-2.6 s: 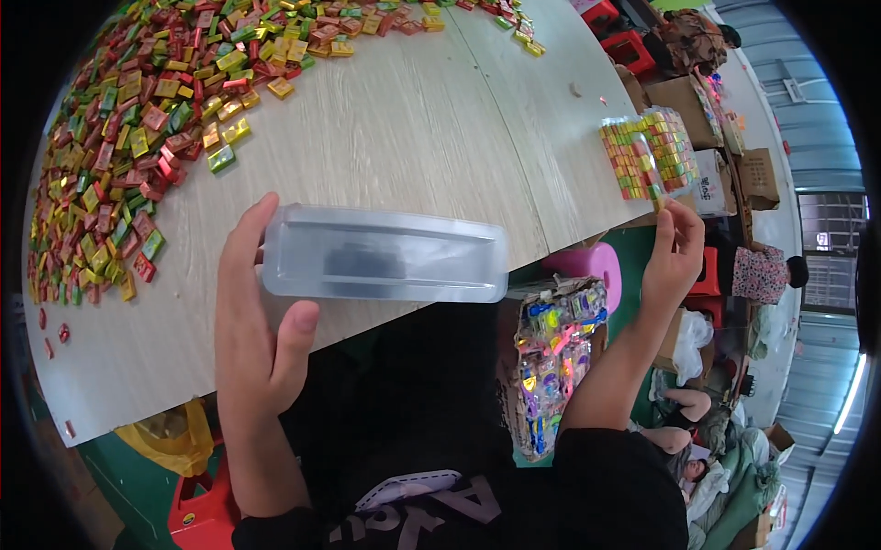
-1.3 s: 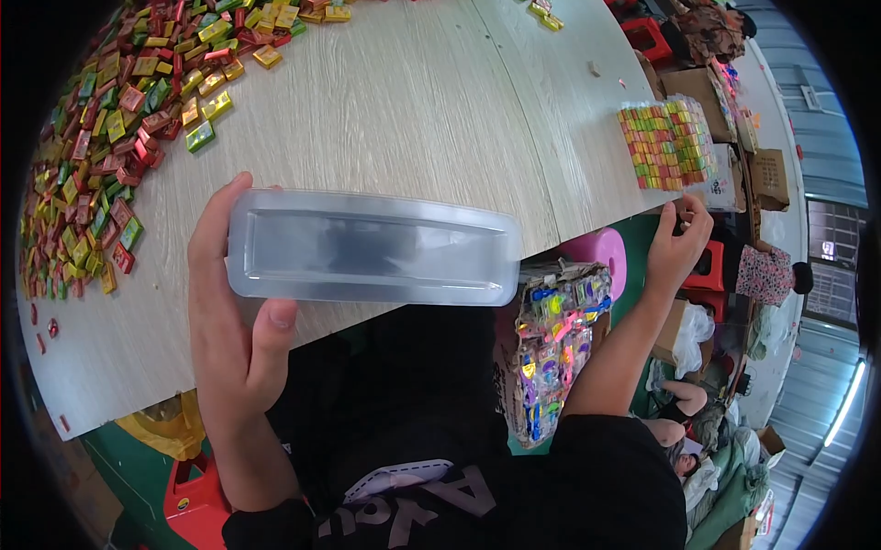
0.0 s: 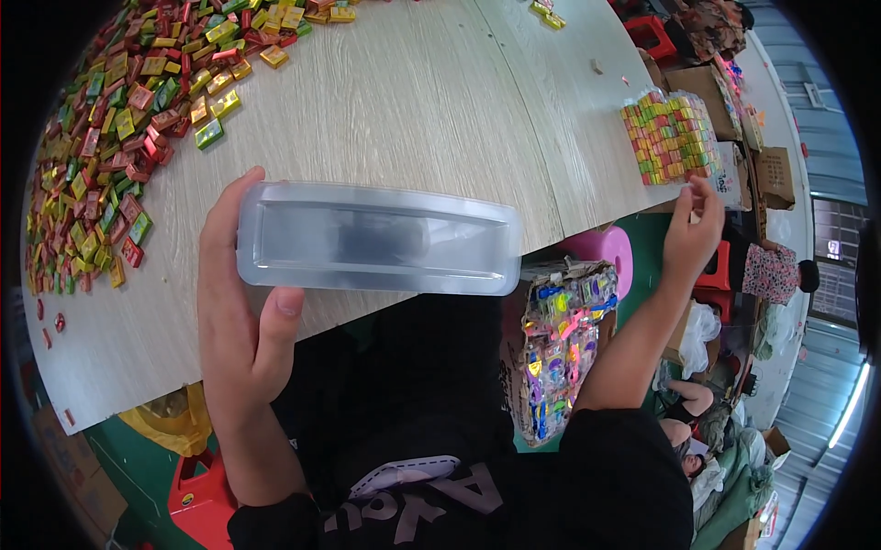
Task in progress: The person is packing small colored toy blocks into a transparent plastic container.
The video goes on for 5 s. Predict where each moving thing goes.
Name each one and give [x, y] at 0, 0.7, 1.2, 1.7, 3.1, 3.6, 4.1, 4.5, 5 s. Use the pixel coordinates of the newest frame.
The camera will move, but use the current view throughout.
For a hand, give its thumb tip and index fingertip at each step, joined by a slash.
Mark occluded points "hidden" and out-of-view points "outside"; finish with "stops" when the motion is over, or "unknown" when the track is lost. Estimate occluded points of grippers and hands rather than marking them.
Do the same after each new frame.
left hand: [286, 280]/[248, 181] [295, 272]/[255, 173] [294, 271]/[258, 172] [297, 275]/[258, 171] [294, 273]/[267, 169] [287, 277]/[265, 174] [303, 269]/[265, 175] unknown
right hand: [686, 188]/[691, 178] [626, 75]/[627, 73] [624, 86]/[627, 82] [613, 87]/[616, 83] [626, 85]/[626, 81] [686, 200]/[701, 126] [673, 192]/[675, 130] stops

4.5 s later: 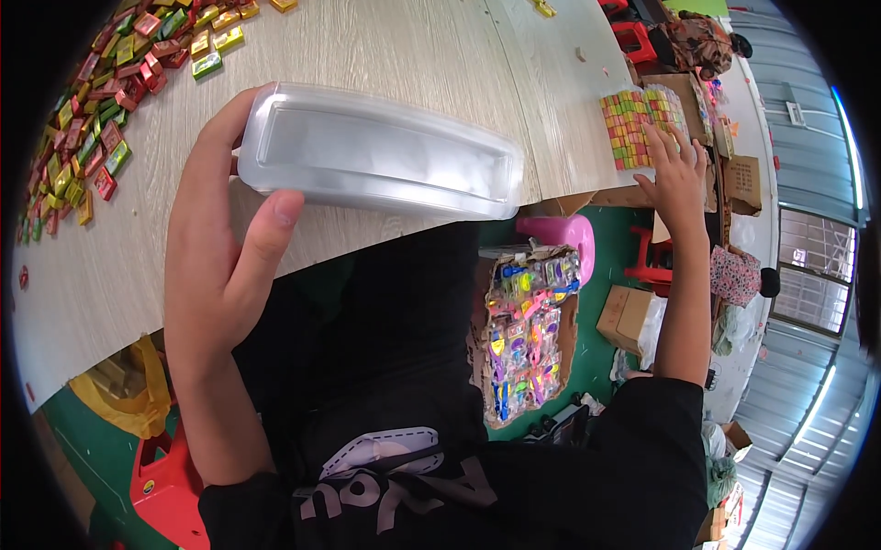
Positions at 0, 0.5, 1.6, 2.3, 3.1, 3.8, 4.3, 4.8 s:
empty clear plastic tray: [377, 150] [371, 148] [276, 219] [287, 217] stops
clear tray filled with colored blocks: [663, 117] [661, 114] [687, 123] stops
small bunch of yellow blocks: hidden hidden hidden hidden [214, 45] [240, 89] stops
right hand: [642, 176]/[647, 125] [642, 175]/[643, 122] [270, 51]/[254, 28] [235, 103]/[198, 75] [245, 64]/[234, 46] [281, 88]/[269, 79] [272, 93]/[269, 83] [253, 111]/[256, 71]

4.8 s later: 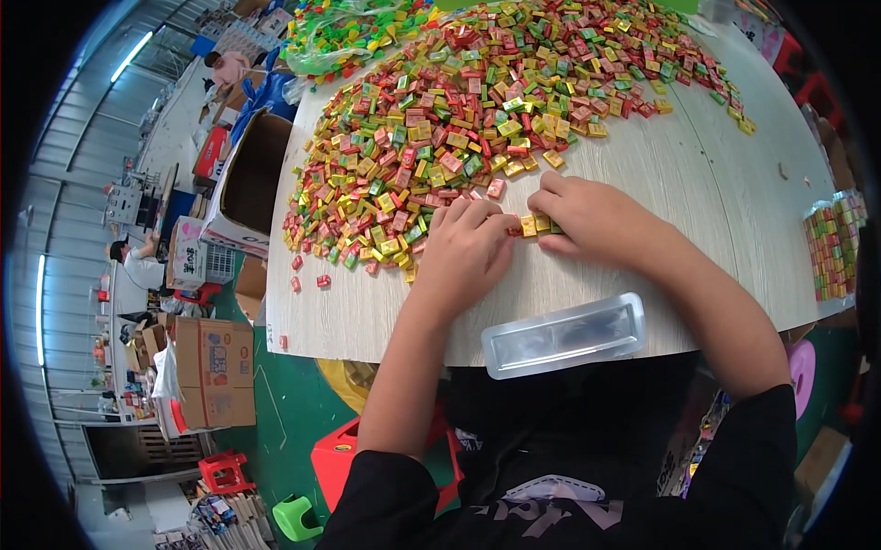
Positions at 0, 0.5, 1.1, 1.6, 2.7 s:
left hand: [507, 240]/[512, 227] [519, 253]/[520, 236] [521, 247]/[518, 232] [527, 245]/[524, 231] [524, 253]/[526, 236]

